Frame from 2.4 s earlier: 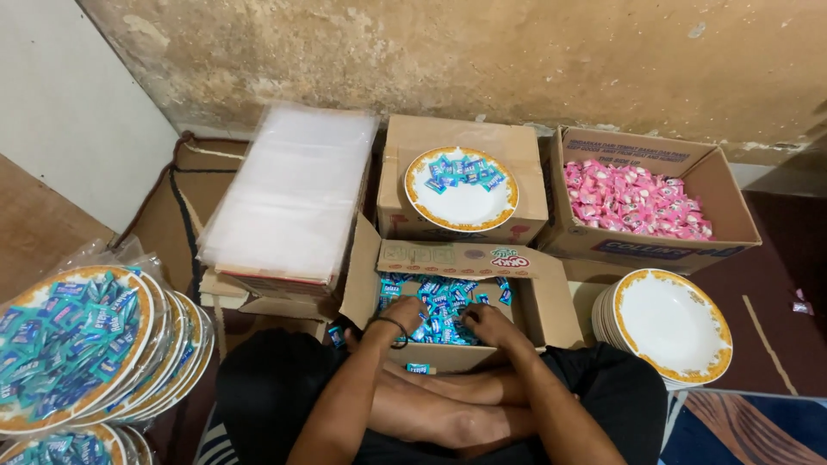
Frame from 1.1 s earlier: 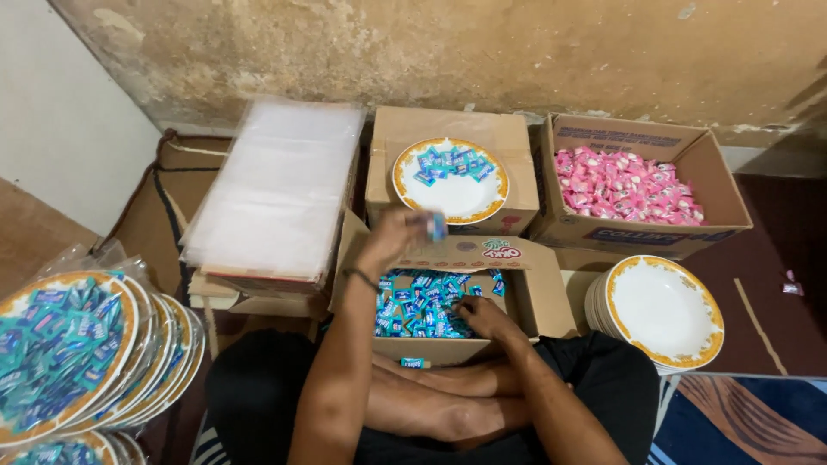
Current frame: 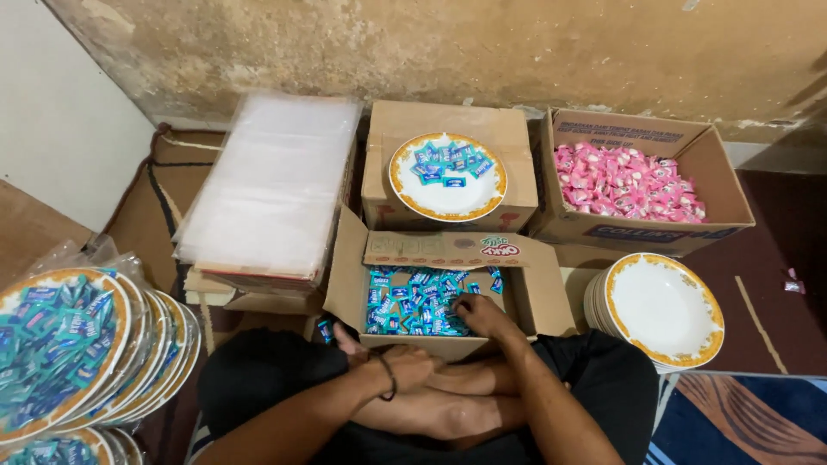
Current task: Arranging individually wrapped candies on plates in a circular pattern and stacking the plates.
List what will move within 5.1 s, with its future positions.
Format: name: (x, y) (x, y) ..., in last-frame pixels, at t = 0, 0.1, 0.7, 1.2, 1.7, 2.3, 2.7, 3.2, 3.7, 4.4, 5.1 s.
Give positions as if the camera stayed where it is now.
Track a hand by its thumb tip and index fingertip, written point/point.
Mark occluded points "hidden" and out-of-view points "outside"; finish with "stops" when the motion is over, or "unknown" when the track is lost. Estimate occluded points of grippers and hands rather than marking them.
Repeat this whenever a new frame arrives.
bunch of blue wrapped candies: hidden hidden hidden hidden hidden hidden (409, 293) (427, 205) (433, 188) (426, 176) (427, 173)
left hand: (438, 377)/(438, 372) (437, 376)/(427, 373) (425, 370)/(424, 362) (421, 365)/(417, 367) (419, 301)/(423, 298) (426, 320)/(434, 308) (413, 295)/(418, 283) (435, 212)/(443, 192) (487, 214)/(454, 198) (479, 195)/(440, 180) (425, 315)/(422, 301)
right hand: (457, 306)/(453, 310) (459, 305)/(453, 310) (459, 305)/(453, 307) (457, 299)/(454, 302) (454, 313)/(451, 309) (451, 329)/(449, 321) (454, 324)/(453, 322) (455, 333)/(452, 331) (451, 333)/(451, 333) (460, 332)/(451, 339) (470, 311)/(460, 304)

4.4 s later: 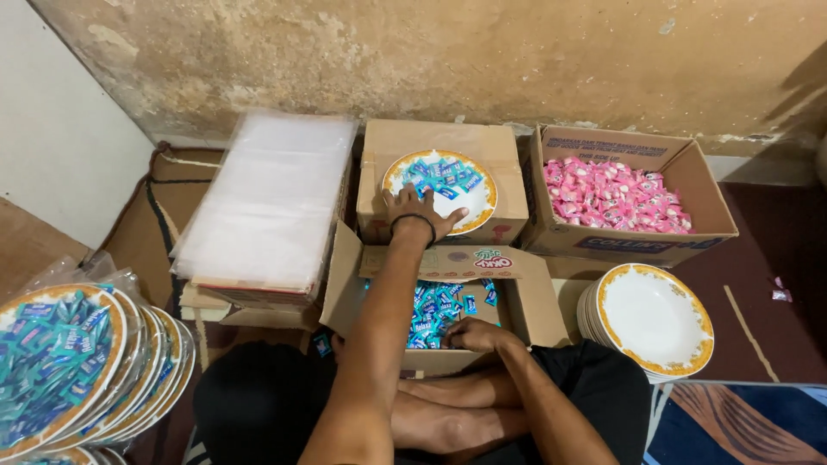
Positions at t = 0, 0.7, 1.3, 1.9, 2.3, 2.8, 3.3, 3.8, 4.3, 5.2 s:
bunch of blue wrapped candies: hidden (465, 311) (446, 208) (451, 194) (449, 189) (447, 189) hidden hidden hidden hidden
bunch of blue wrapped candies: hidden hidden hidden hidden hidden (398, 299) (427, 208) (412, 192) (413, 186) (411, 185)
left hand: (466, 206)/(429, 192) (417, 326)/(414, 312) (403, 324)/(412, 310) (401, 330)/(410, 323) (400, 328)/(407, 322) (402, 310)/(403, 300) (427, 210)/(434, 195) (449, 212)/(424, 202) (458, 212)/(432, 195) (417, 335)/(425, 320)
right hand: (451, 341)/(443, 349) (461, 321)/(451, 314) (473, 197)/(450, 196) (426, 213)/(427, 202) (426, 214)/(426, 207) (451, 316)/(448, 320) (447, 321)/(447, 319) (445, 319)/(445, 322) (447, 323)/(445, 323) (442, 335)/(442, 331)

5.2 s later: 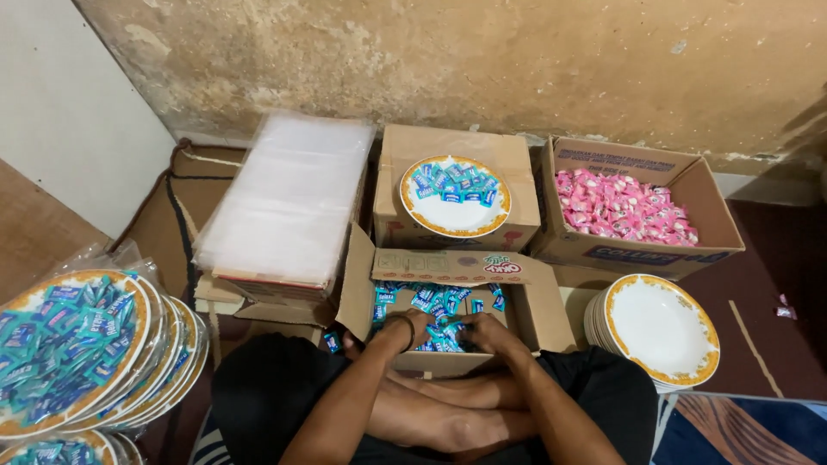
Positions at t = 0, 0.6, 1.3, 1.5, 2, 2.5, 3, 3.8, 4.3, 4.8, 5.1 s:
bunch of blue wrapped candies: hidden (468, 319) (473, 205) (464, 200) (461, 197) (464, 199) hidden hidden hidden hidden hidden
bunch of blue wrapped candies: hidden hidden hidden hidden hidden (420, 300) (438, 207) (439, 194) (438, 191) hidden hidden
bunch of blue wrapped candies: hidden hidden hidden hidden hidden hidden hidden hidden hidden (465, 323) (479, 300)
left hand: (427, 336)/(434, 322) (407, 320)/(418, 307) (406, 322)/(418, 312) (407, 323)/(419, 313) (406, 322)/(417, 312) (417, 298)/(430, 299) (435, 217)/(442, 204) (476, 231)/(463, 203) (431, 348)/(434, 314) (422, 332)/(428, 332) (432, 346)/(434, 339)
right hand: (452, 335)/(452, 332) (464, 322)/(462, 323) (492, 213)/(478, 200) (456, 216)/(450, 209) (458, 205)/(455, 202) (463, 315)/(459, 315) (461, 317)/(459, 319) (461, 322)/(458, 323) (451, 343)/(448, 332) (462, 332)/(459, 333) (477, 297)/(472, 305)

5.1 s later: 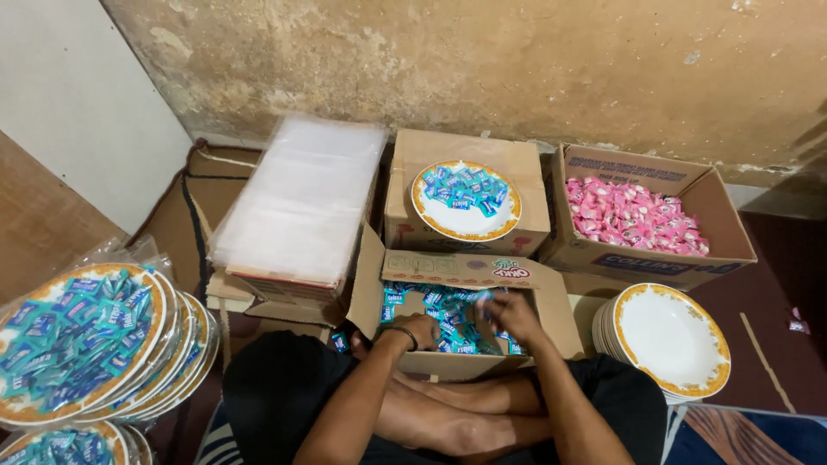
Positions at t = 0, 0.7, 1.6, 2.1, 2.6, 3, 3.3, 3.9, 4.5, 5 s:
bunch of blue wrapped candies: (485, 304) (478, 211) (481, 202) (481, 202) hidden hidden hidden hidden hidden hidden
bunch of blue wrapped candies: hidden hidden hidden (430, 301) (448, 204) (441, 194) (442, 193) (442, 194) hidden hidden
bunch of blue wrapped candies: hidden hidden hidden hidden hidden hidden hidden hidden (472, 310) (488, 247)
left hand: (436, 348)/(438, 341) (424, 328)/(433, 327) (417, 335)/(422, 338) (425, 299)/(433, 296) (469, 228)/(466, 217) (482, 209)/(455, 201) (482, 228)/(463, 209) (437, 352)/(442, 332) (430, 327)/(427, 315) (416, 319)/(425, 308)
right hand: (483, 301)/(478, 309) (484, 220)/(475, 209) (475, 267)/(470, 265) (461, 318)/(469, 335) (458, 316)/(462, 330) (458, 317)/(461, 332) (459, 323)/(461, 331) (453, 350)/(450, 339) (472, 310)/(466, 309) (486, 247)/(480, 248)

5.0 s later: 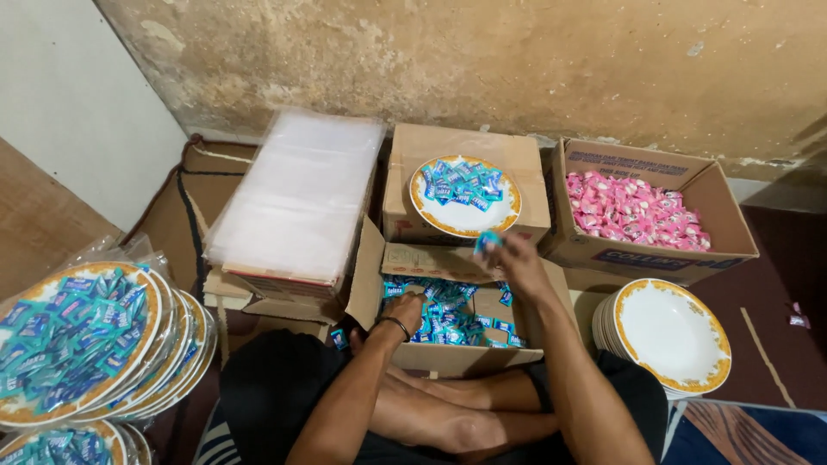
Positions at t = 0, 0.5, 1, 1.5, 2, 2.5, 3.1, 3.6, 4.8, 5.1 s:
bunch of blue wrapped candies: (487, 244) (479, 207) (482, 200) (484, 198) hidden hidden hidden hidden hidden hidden
bunch of blue wrapped candies: hidden hidden hidden (420, 305) (452, 201) (452, 198) (445, 196) (445, 196) hidden hidden
left hand: (416, 316)/(424, 305) (413, 315)/(422, 313) (411, 317)/(420, 315) (414, 310)/(421, 306) (452, 208)/(456, 194) (494, 214)/(480, 203) (443, 325)/(437, 316) (432, 342)/(431, 314) (424, 295)/(425, 281) (427, 301)/(427, 282)
right hand: (485, 244)/(480, 245) (475, 223)/(470, 211) (473, 220)/(474, 217) (482, 265)/(483, 262) (464, 314)/(469, 317) (466, 318)/(471, 324) (458, 327)/(469, 284) (447, 340)/(444, 325) (475, 310)/(472, 319) (472, 307)/(473, 320)

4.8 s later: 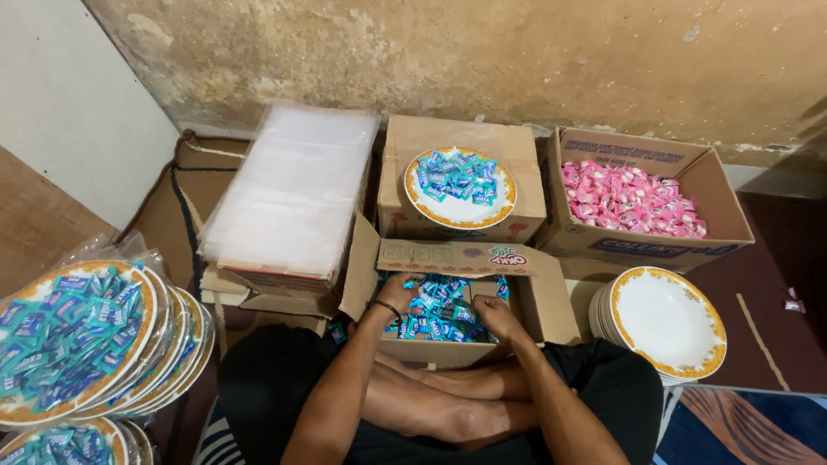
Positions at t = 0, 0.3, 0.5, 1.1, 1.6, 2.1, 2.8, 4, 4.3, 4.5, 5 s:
bunch of blue wrapped candies: hidden hidden (481, 299) (466, 291) (484, 196) (484, 187) (489, 189) hidden hidden hidden hidden
bunch of blue wrapped candies: (413, 283) (408, 286) (410, 283) (413, 284) hidden hidden (456, 193) (470, 196) (458, 189) stops
left hand: (421, 290)/(422, 276) (424, 296)/(424, 277) (416, 292)/(414, 271) (411, 298)/(417, 282) (410, 298)/(418, 291) (417, 303)/(424, 306) (450, 193)/(462, 181) (528, 224)/(494, 209) (508, 210)/(476, 196) (509, 264)/(502, 235) (436, 342)/(439, 304)
right hand: (472, 304)/(470, 313) (469, 301)/(470, 314) (471, 306)/(474, 305) (467, 293)/(457, 291) (493, 196)/(484, 188) (469, 208)/(466, 195) (465, 307)/(470, 310) (463, 309)/(464, 309) (463, 308)/(464, 310) (460, 312)/(462, 301) (445, 338)/(441, 313)

